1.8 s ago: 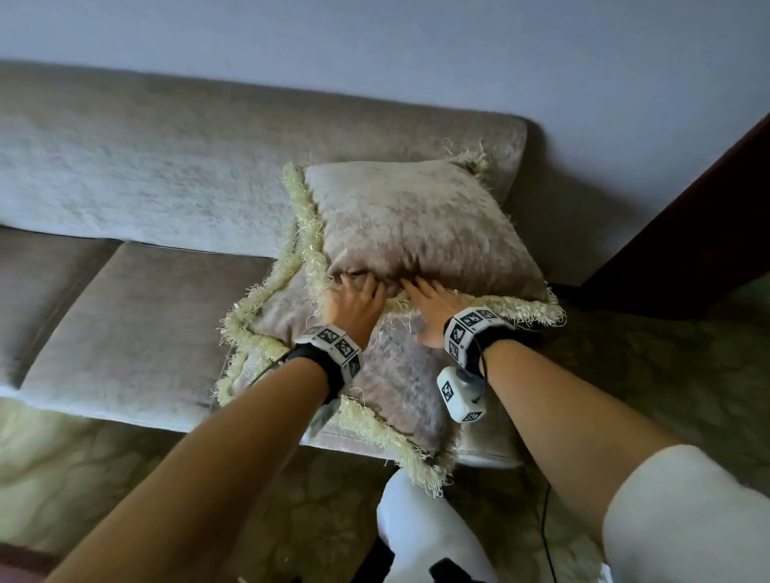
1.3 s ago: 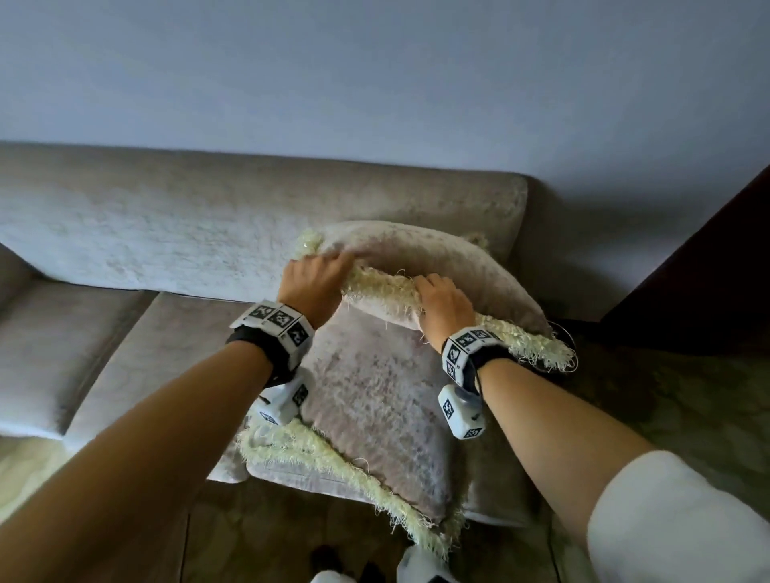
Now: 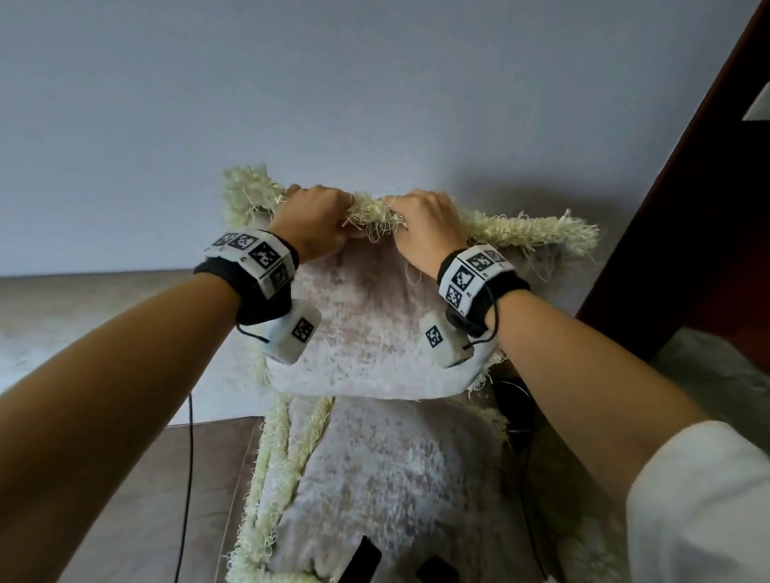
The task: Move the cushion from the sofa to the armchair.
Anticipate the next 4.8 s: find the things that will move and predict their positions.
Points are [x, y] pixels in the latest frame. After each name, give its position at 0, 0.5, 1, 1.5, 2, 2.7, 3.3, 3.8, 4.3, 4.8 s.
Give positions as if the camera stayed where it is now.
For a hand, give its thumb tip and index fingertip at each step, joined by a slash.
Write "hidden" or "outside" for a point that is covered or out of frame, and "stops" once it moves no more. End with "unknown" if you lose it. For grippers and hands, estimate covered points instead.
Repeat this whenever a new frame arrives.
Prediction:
beige velvet fringed cushion: [383, 301] [364, 335] [359, 348] [299, 362] [61, 486] outside outside outside outside hidden
left hand: [361, 231]/[339, 225] [328, 314]/[312, 298] [307, 336]/[305, 330] [177, 380]/[200, 357] outside outside outside unknown
right hand: [408, 223]/[381, 203] [403, 321]/[404, 272] [412, 315]/[400, 295] [354, 291]/[341, 276] [161, 351]/[124, 336] outside outside outside outside unknown

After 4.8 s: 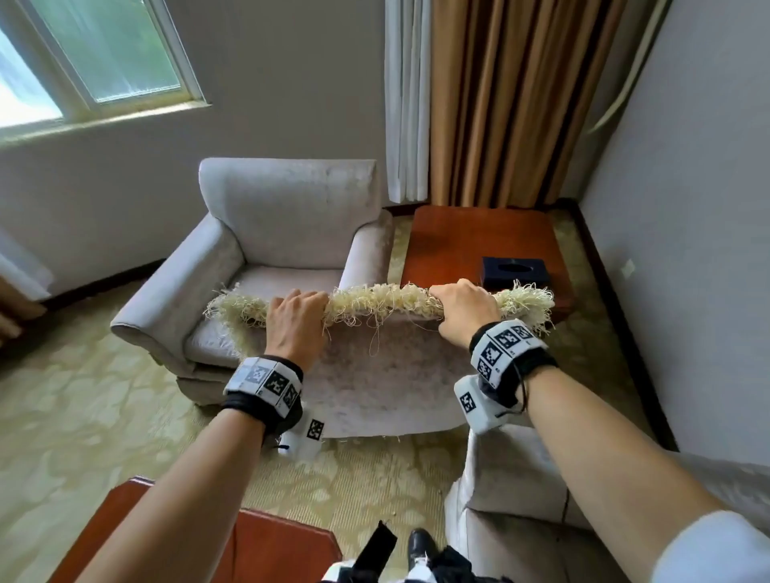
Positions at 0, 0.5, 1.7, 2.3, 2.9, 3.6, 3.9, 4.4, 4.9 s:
beige velvet fringed cushion: [385, 367] [333, 308] [210, 223] [232, 205] [249, 199] [252, 201] [255, 201] [268, 218] [272, 218]
left hand: [309, 326]/[322, 321] [259, 280]/[274, 273] [163, 201]/[162, 191] [198, 182]/[203, 177] [225, 182]/[228, 178] [232, 196]/[234, 190] [249, 201]/[251, 188] [245, 231]/[248, 216] [233, 234]/[237, 229]
right hand: [450, 318]/[434, 309] [395, 258]/[372, 247] [248, 181]/[237, 177] [267, 173]/[259, 168] [283, 177]/[278, 175] [257, 197]/[268, 190] [253, 197]/[261, 188] [281, 225]/[291, 215] [303, 231]/[309, 239]

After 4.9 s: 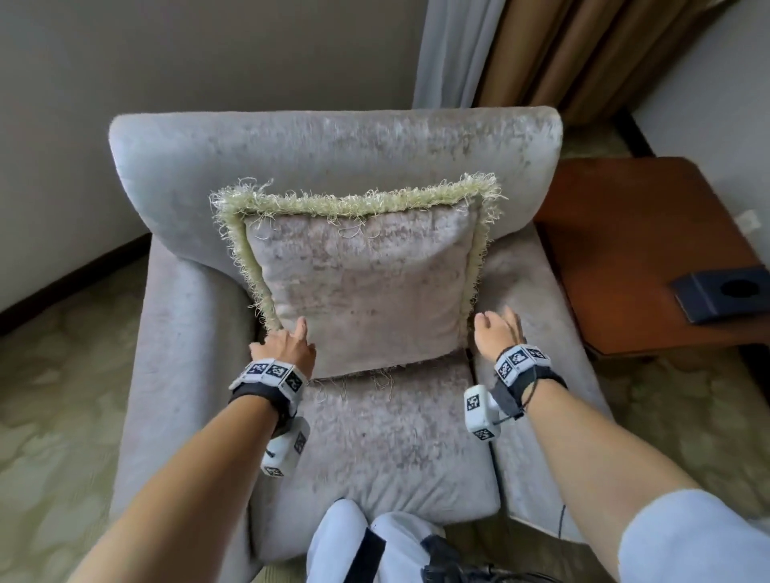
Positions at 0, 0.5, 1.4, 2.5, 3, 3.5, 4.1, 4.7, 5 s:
left hand: [311, 339]/[303, 315] [373, 315]/[369, 280] outside outside unknown
right hand: [482, 315]/[479, 319] [529, 331]/[513, 335] outside unknown

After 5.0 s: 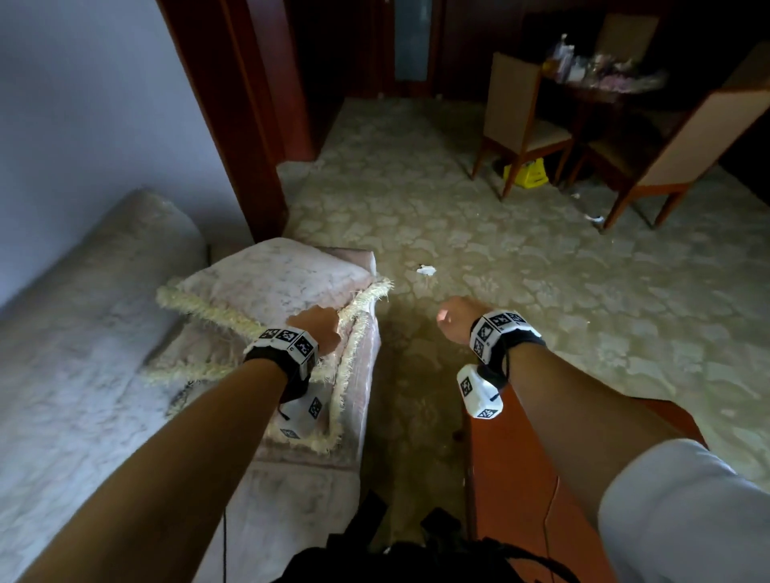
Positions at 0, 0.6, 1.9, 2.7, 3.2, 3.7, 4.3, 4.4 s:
beige velvet fringed cushion: [274, 284] [281, 293] [278, 288] [252, 291] [275, 315] [266, 312] [261, 311] [260, 307]
left hand: [333, 331]/[331, 330] [276, 339]/[273, 311] [290, 296]/[290, 289] [241, 204]/[207, 205] [240, 260]/[239, 255] [222, 271]/[218, 267] [218, 269]/[230, 261] [213, 265]/[227, 255]
right hand: [441, 319]/[440, 324] [342, 312]/[329, 300] [343, 312]/[317, 279] [266, 177]/[247, 183] [269, 213]/[251, 221] [266, 230]/[255, 215] [279, 212]/[261, 211] [278, 204]/[259, 206]

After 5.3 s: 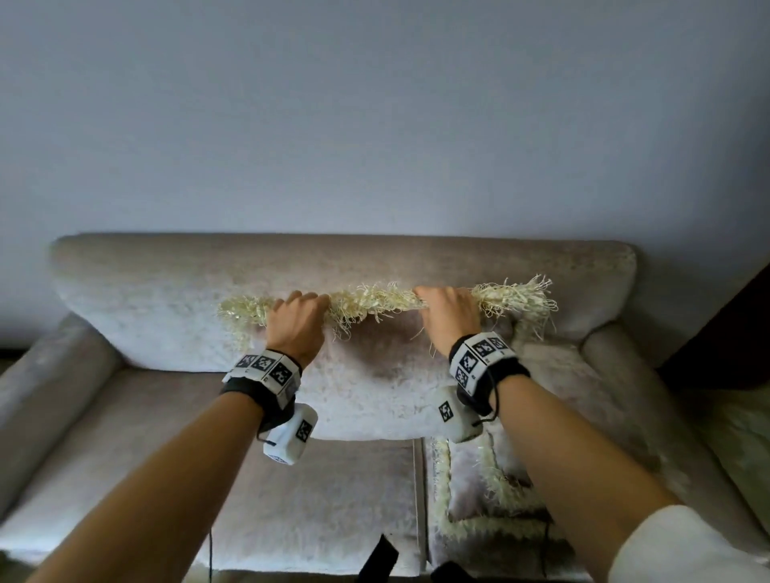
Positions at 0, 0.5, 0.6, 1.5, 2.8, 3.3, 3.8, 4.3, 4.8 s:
beige velvet fringed cushion: [379, 367] [189, 401] [160, 410] outside [61, 314] [100, 311] [106, 311] [116, 316] [106, 309]
left hand: [306, 322]/[319, 323] [90, 388]/[112, 375] [58, 400]/[79, 388] outside [37, 293]/[38, 294] [84, 304]/[98, 283] [94, 327]/[108, 302] [85, 337]/[107, 313] [105, 332]/[115, 315]
right hand: [431, 307]/[420, 313] [239, 330]/[230, 333] [210, 333]/[202, 338] [22, 310]/[5, 315] [121, 289]/[116, 285] [150, 286]/[156, 279] [125, 319]/[143, 301] [130, 326]/[152, 309] [102, 320]/[117, 305]

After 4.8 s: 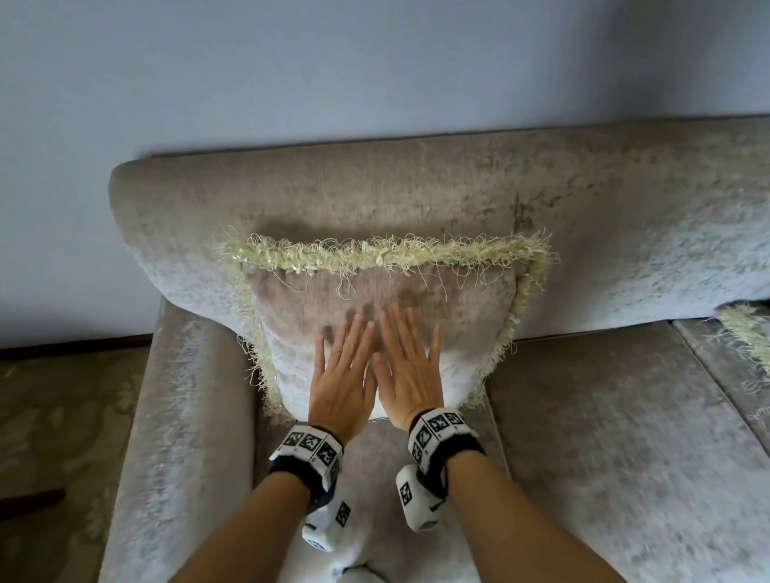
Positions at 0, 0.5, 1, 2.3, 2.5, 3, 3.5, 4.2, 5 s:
beige velvet fringed cushion: [379, 325] [384, 326] [381, 340] stops
left hand: [373, 363]/[369, 325] [326, 390]/[309, 355] [295, 410]/[272, 369] outside outside outside outside outside outside
right hand: [380, 348]/[386, 309] [442, 361]/[460, 331] [478, 374]/[499, 366] outside outside outside outside outside outside

